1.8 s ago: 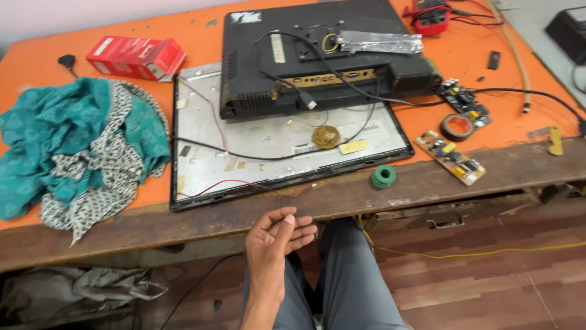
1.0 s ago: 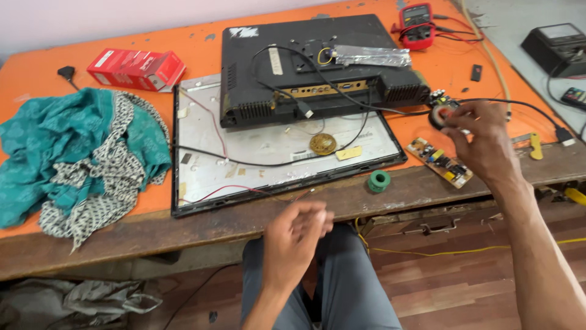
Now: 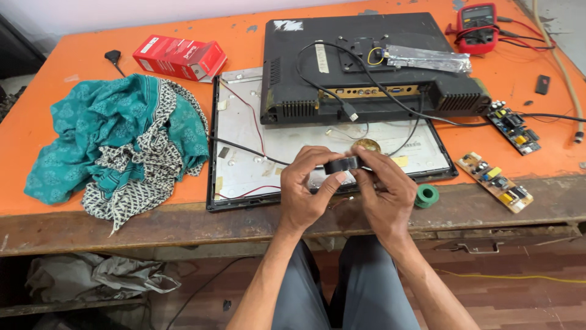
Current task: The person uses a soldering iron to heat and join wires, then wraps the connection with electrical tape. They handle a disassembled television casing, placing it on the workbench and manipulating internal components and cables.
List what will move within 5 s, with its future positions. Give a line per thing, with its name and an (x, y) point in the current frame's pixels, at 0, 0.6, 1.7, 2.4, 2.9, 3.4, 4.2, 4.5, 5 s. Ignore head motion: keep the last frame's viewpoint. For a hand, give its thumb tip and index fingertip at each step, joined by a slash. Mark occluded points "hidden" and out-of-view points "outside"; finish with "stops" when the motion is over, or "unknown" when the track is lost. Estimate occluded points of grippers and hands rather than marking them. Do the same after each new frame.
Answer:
left hand: (346, 174)/(342, 157) (358, 182)/(350, 162) (360, 186)/(348, 163) (357, 187)/(350, 165) (356, 186)/(350, 165) (361, 185)/(355, 165) (342, 174)/(347, 158) (339, 176)/(345, 162) (333, 177)/(345, 165)
right hand: (354, 167)/(358, 146) (360, 169)/(358, 159) (358, 174)/(357, 160) (357, 173)/(362, 165) (355, 175)/(359, 170) (368, 163)/(370, 158) (349, 179)/(357, 159) (348, 179)/(356, 164) (345, 182)/(354, 167)

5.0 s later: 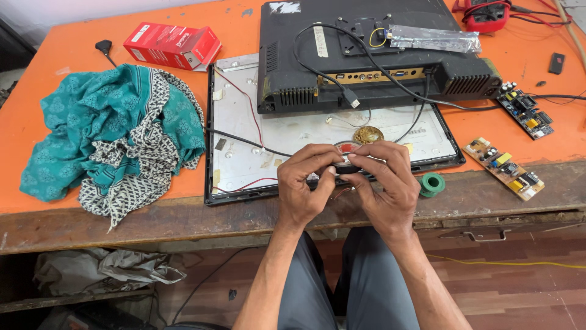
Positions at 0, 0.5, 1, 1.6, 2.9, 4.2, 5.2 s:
left hand: (331, 168)/(342, 156) (327, 169)/(340, 157) (337, 167)/(339, 154) (330, 163)/(338, 150) (344, 163)/(340, 139) (336, 158)/(340, 143) (336, 158)/(335, 149)
right hand: (343, 173)/(352, 157) (344, 172)/(352, 157) (346, 170)/(351, 152) (352, 169)/(345, 146) (348, 168)/(354, 150) stops

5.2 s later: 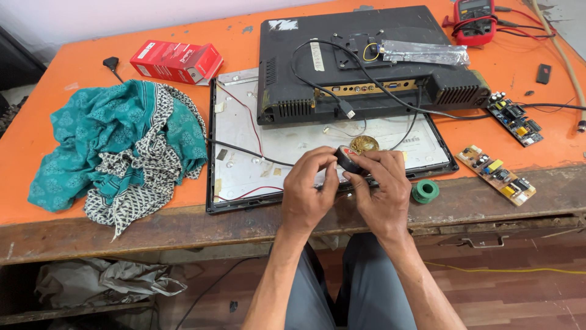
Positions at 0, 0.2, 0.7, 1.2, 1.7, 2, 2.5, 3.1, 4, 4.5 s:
roll of black electrical tape: (348, 159) (349, 157) (350, 158) (348, 159) (347, 161) (349, 161) (345, 166) (367, 164) (346, 149) (356, 151)
left hand: (335, 164)/(334, 156) (338, 169)/(336, 159) (342, 165)/(336, 158) (336, 170)/(334, 157) (330, 163)/(332, 157) (336, 166)/(333, 160) (320, 153)/(318, 153) (305, 152)/(318, 158) (296, 151)/(305, 154) (306, 152)/(316, 157)
right hand: (347, 173)/(352, 155) (347, 173)/(354, 154) (347, 174)/(351, 157) (346, 176)/(350, 157) (344, 177)/(348, 159) (348, 177)/(349, 158) (350, 179)/(346, 162) (379, 170)/(377, 153) outside unknown

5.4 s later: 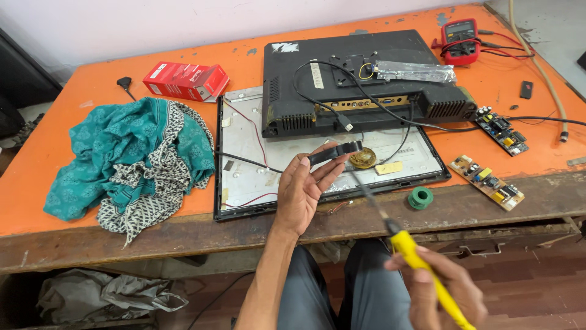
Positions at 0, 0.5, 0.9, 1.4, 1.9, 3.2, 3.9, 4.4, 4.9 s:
roll of black electrical tape: (348, 148) (349, 148) (351, 149) (352, 155) (357, 155) (324, 146) (318, 148) (320, 153) (315, 157)
yellow soldering iron: (417, 259) (385, 243) (380, 237) (401, 236) (417, 252) outside outside hidden hidden
left hand: (303, 157)/(316, 166) (301, 156)/(313, 166) (303, 156)/(314, 165) (309, 158)/(320, 170) (312, 161)/(325, 167) (311, 161)/(315, 158) (316, 162)/(312, 164) (325, 164)/(322, 164) (332, 188)/(331, 187)
right hand: (427, 266)/(428, 248) (390, 248)/(391, 236) (380, 243)/(384, 232) (408, 244)/(416, 226) (427, 257)/(426, 244) outside outside unknown

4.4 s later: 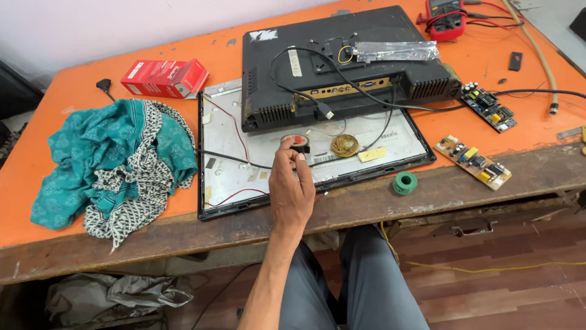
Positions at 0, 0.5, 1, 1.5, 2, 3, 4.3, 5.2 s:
thin red and black wire: (256, 191) (256, 191) (305, 200) (312, 199) (312, 198) (311, 194) (312, 184) (297, 179)
small piece of black tape: hidden (313, 180) (325, 209) (360, 187) (335, 190) (345, 175) (350, 154) (351, 185)
left hand: (301, 155)/(298, 155) (307, 179)/(307, 178) (318, 205)/(311, 193) (311, 207)/(311, 191) (310, 203)/(308, 195) (311, 204)/(305, 190) (300, 197)/(300, 191) (296, 182)/(291, 172)

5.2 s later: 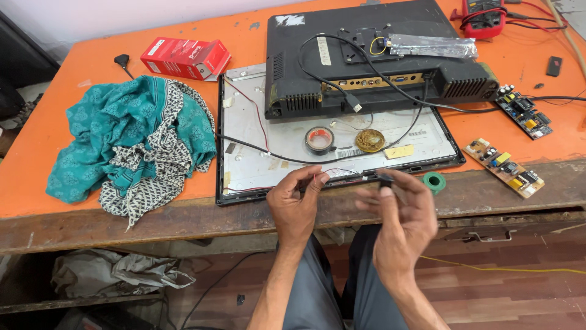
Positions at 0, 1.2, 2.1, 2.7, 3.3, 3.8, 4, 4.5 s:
thin red and black wire: (322, 172) (323, 182) (328, 182) (328, 180) (327, 176) (327, 172) (330, 172) (336, 174)
small piece of black tape: (385, 182) (338, 183) (338, 181) (337, 180) (335, 177) (334, 172) (337, 173) (339, 178)
left hand: (325, 176)/(320, 165) (322, 179)/(320, 176) (325, 180)/(324, 178) (331, 179)/(325, 174) (330, 179)/(329, 168) (331, 175)/(328, 168) (331, 174)/(329, 168) (329, 178)/(332, 172)
right hand: (387, 190)/(392, 176) (346, 191)/(342, 181) (345, 188)/(340, 178) (345, 187)/(342, 180) (342, 182)/(339, 177) (341, 179)/(338, 172) (341, 178)/(338, 172) (345, 177)/(340, 172)

